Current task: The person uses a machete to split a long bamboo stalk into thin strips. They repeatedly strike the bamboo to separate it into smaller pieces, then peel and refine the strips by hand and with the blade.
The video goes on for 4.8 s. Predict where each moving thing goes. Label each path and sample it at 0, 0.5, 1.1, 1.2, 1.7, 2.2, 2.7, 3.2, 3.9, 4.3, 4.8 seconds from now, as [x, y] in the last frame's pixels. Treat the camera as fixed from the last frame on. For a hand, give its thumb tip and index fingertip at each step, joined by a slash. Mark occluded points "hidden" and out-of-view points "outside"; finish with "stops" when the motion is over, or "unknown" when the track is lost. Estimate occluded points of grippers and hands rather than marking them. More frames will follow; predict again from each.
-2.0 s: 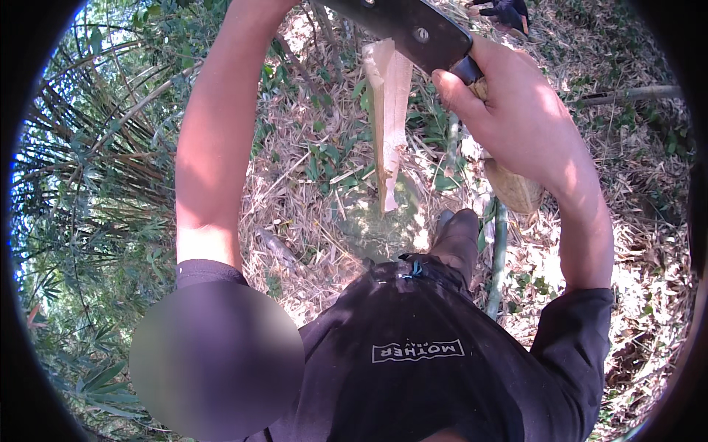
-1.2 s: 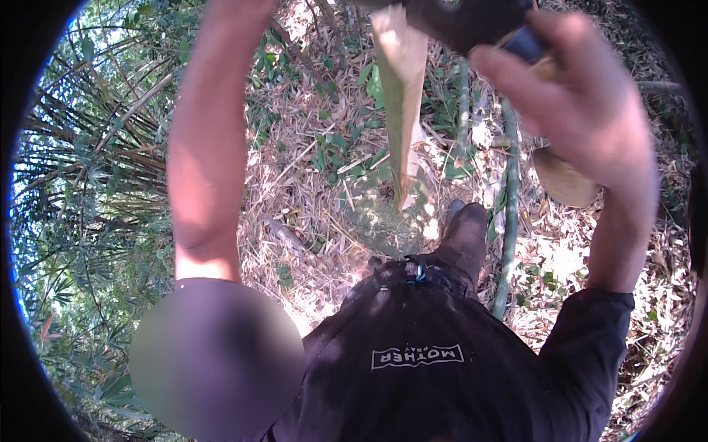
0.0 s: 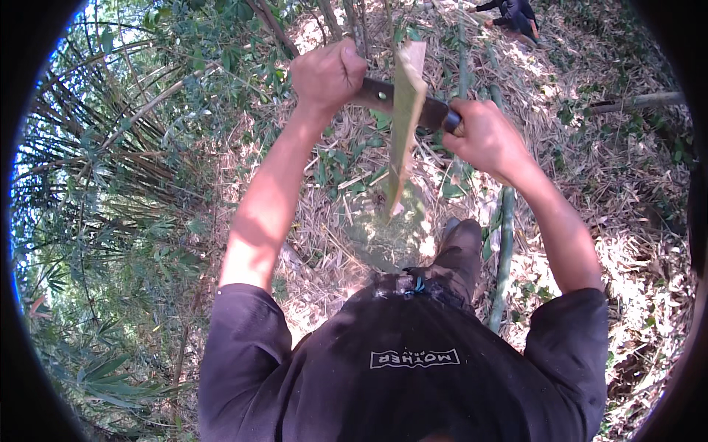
machete with wooden handle: [429, 112] [419, 130] [389, 148] [388, 137] [374, 162] [353, 157] [367, 169] [377, 173] [353, 151] [372, 159] [375, 163]
split bamboo piece: [406, 122] [398, 124] [364, 130] [362, 118] [352, 135] [323, 143] [335, 147] [354, 140] [323, 125] [341, 112] [336, 108]
left hand: [347, 35]/[340, 55] [340, 61]/[334, 81] [329, 93]/[327, 109] [319, 80]/[317, 97] [299, 102]/[305, 103] [289, 48]/[279, 55] [294, 55]/[292, 57] [330, 44]/[326, 46] [286, 21]/[283, 28] [311, 8]/[304, 12] [300, 6]/[290, 13]
right hand: [454, 131]/[459, 122] [444, 146]/[450, 137] [416, 161]/[427, 158] [415, 150]/[424, 147] [390, 178]/[398, 176] [365, 182]/[373, 182] [375, 202]/[376, 197] [375, 206]/[377, 198] [361, 187]/[368, 179] [375, 199]/[382, 189] [379, 204]/[386, 195]

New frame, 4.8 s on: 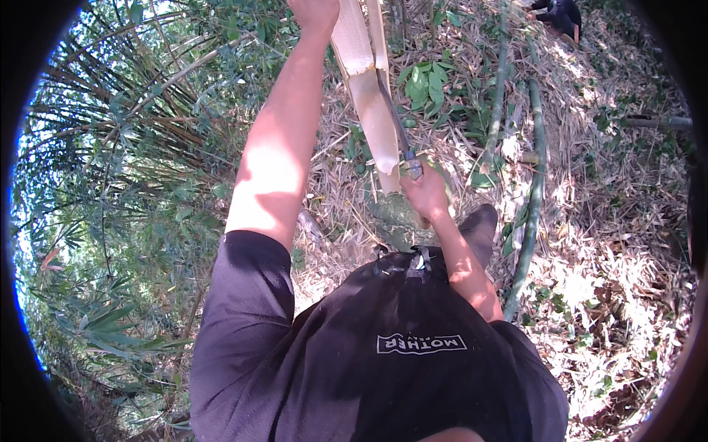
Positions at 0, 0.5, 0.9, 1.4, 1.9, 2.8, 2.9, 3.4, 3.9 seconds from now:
machete with wooden handle: [403, 136] [463, 198] [424, 154] [452, 90] [378, 186] [542, 91] [523, 119] [405, 182] [569, 80]
split bamboo piece: [365, 75] [310, 91] [280, 134] [284, 139] [279, 148] [293, 139] [292, 138] [294, 149] [293, 141]
left hand: outside [241, 14]/[243, 19] [182, 89]/[188, 94] [179, 103]/[190, 106] [173, 118]/[185, 116] [185, 110]/[196, 111] [186, 107]/[196, 109] [186, 124]/[195, 122] [183, 115]/[194, 114]
right hand: [402, 178]/[411, 170] [455, 228]/[463, 224] [410, 190]/[415, 186] [421, 133]/[430, 124] [382, 212]/[387, 216] [483, 91]/[495, 88] [451, 133]/[459, 133] [402, 205]/[402, 207] [503, 88]/[510, 86]

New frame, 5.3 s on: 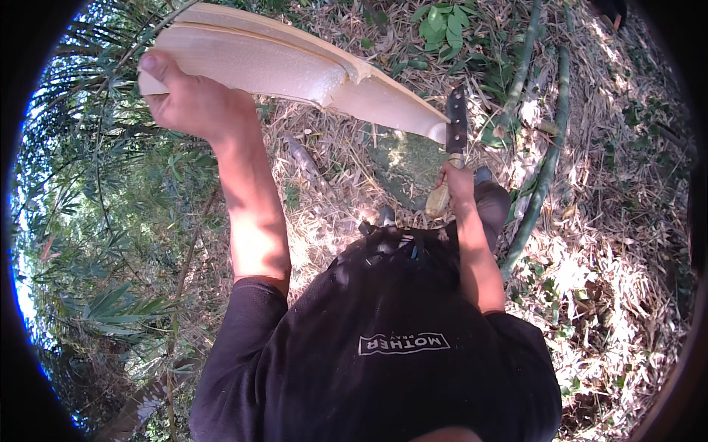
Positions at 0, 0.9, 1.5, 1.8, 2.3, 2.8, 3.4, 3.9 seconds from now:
machete with wooden handle: [456, 133] [422, 113] [406, 117] [409, 126] [443, 100] [470, 92] [468, 87] [479, 79]
split bamboo piece: [337, 83] [295, 64] [307, 56] [293, 70] [318, 45] [367, 25] [388, 27] [410, 27]
left hand: [142, 65]/[171, 53] [155, 22]/[165, 22] [157, 17]/[167, 15] [151, 32]/[162, 27] outside outside unknown
right hand: [441, 166]/[441, 170] [415, 133]/[413, 134] [411, 136]/[417, 142] [404, 148]/[404, 153] [425, 150]/[427, 145] [463, 152]/[471, 150] [458, 153]/[471, 153] [471, 151]/[490, 150]

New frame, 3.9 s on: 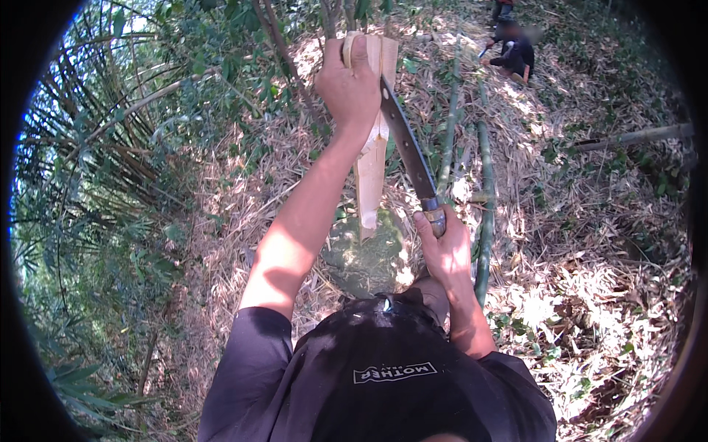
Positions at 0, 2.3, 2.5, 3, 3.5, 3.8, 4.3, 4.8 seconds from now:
machete with wooden handle: [416, 166] [398, 187] [403, 196] [414, 221] [415, 218] [397, 211] [373, 191] [384, 189]
split bamboo piece: [374, 138] [373, 146] [402, 128] [420, 121] [410, 129] [396, 140] [354, 126] [370, 135]
left hand: [369, 36]/[361, 48] [385, 74]/[396, 47] [407, 82]/[418, 68] [424, 122]/[434, 96] [418, 132]/[430, 111] [374, 132]/[376, 118] [332, 72]/[329, 52] [368, 61]/[371, 37]
right hand: [418, 215]/[431, 213] [401, 216]/[410, 210] [404, 229]/[413, 221] [410, 250]/[410, 239] [428, 248]/[420, 236] [424, 241]/[416, 232] [379, 223]/[381, 212] [382, 225]/[389, 213]

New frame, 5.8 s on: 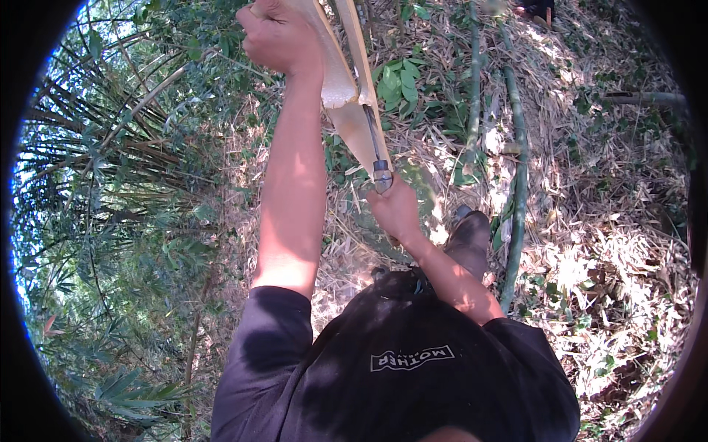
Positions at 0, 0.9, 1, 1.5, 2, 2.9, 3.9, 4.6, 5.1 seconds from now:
machete with wooden handle: [375, 144] [373, 149] [373, 150] [383, 164] [385, 172] [418, 186] [448, 116] [386, 191] [400, 182]
split bamboo piece: [346, 99] [327, 93] [326, 92] [333, 95] [327, 95] [277, 158] [266, 181] [270, 178] [279, 179]
left hand: outside/[264, 7] outside/[251, 12] [243, 1]/[250, 15] outside/[261, 11] outside/[252, 12] [155, 126]/[163, 137] [141, 173]/[153, 164] [138, 172]/[145, 163] [160, 181]/[166, 174]
right hand: [372, 193]/[384, 185] [379, 203]/[393, 190] [382, 208]/[394, 192] [391, 215]/[401, 198] [393, 221]/[404, 207] [411, 220]/[414, 218] [415, 158]/[422, 154] [383, 219]/[387, 221] [395, 206]/[397, 207]

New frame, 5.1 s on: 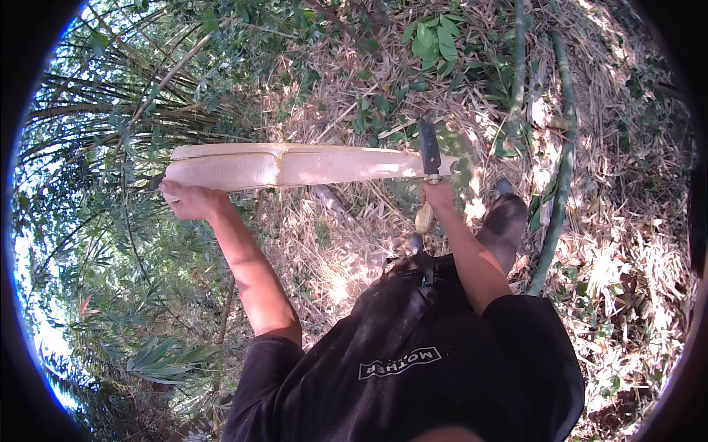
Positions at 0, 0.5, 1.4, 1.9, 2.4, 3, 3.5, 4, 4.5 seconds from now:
machete with wooden handle: [430, 157] [462, 128] [579, 129] [415, 168] [419, 158] [431, 157] [423, 170] [427, 157] [436, 151]
split bamboo piece: [288, 165] [284, 165] [288, 164] [292, 160] [296, 145] [293, 147] [314, 156] [325, 129] [350, 115]
left hand: [162, 186]/[170, 175] [163, 180]/[169, 171] [159, 175]/[165, 167] [151, 170]/[157, 157] [153, 145]/[159, 137] [151, 141]/[159, 132] [140, 149]/[147, 132] [176, 40]/[200, 29] [217, 1]/[237, 6]
right hand: [423, 183]/[426, 184] [431, 160]/[439, 157] [502, 125]/[510, 123] [410, 196]/[413, 200] [418, 187]/[425, 185] [425, 178]/[434, 178] [413, 199]/[415, 203] [417, 183]/[417, 183] [428, 179]/[431, 181]

